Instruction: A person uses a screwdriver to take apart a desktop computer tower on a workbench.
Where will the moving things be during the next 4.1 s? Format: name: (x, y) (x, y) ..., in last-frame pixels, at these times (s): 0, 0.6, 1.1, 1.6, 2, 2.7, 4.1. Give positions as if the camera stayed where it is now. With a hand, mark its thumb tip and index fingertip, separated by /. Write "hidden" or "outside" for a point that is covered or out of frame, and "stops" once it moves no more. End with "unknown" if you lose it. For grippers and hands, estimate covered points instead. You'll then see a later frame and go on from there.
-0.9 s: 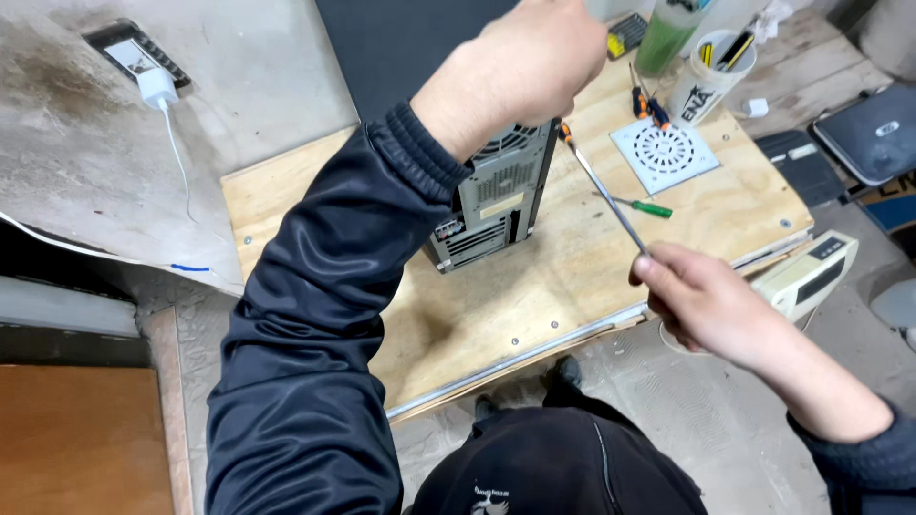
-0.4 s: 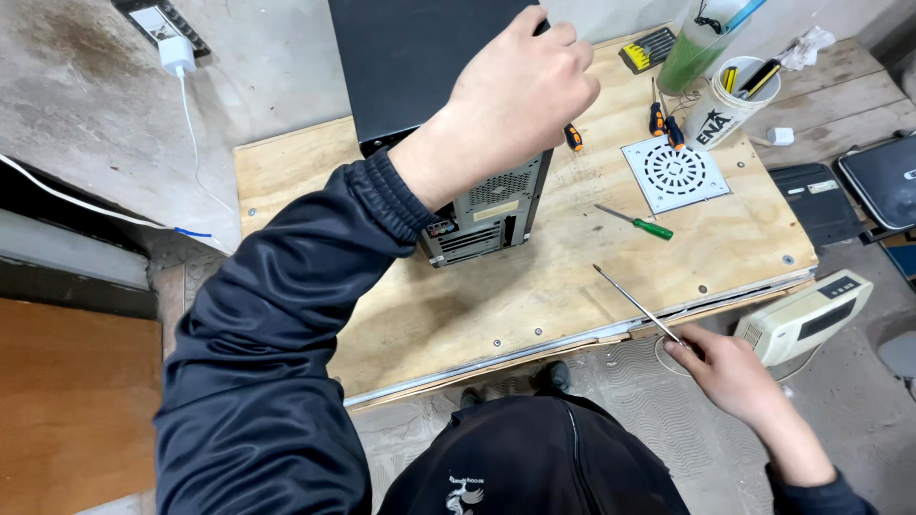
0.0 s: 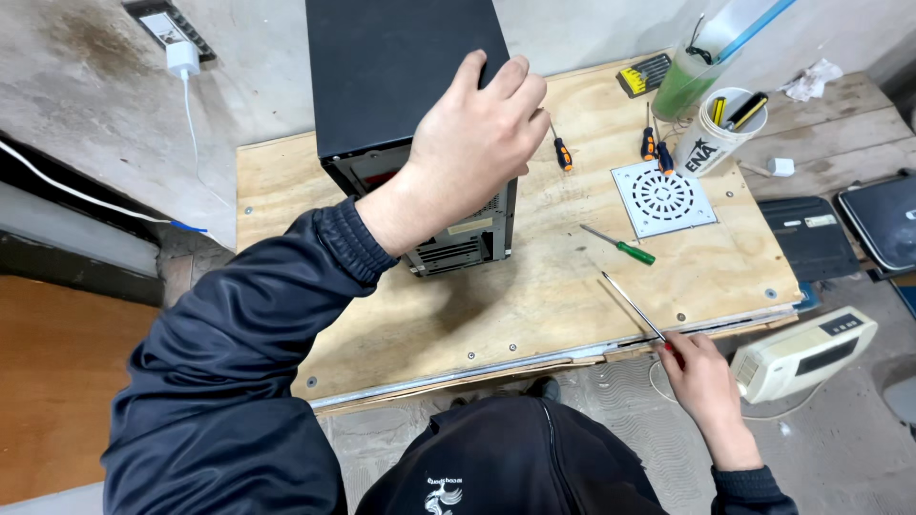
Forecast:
black desktop computer tower: (422, 114) (430, 116) (433, 130) (437, 129) (446, 130) (445, 132) (421, 104)
long red-handled screwdriver: (641, 315) (616, 277) (567, 261) (567, 261) (567, 261) (567, 261) (605, 265)
left hand: (516, 143)/(521, 121) (403, 198)/(403, 173) (375, 207)/(340, 164) (383, 209)/(347, 162) (377, 209)/(346, 160) (373, 201)/(345, 167) (366, 174)/(325, 138)
right hand: (661, 350)/(664, 336) (637, 303)/(637, 289) (551, 225)/(555, 191) (505, 174)/(519, 122) (507, 167)/(519, 151) (561, 197)/(553, 173) (643, 304)/(633, 285)

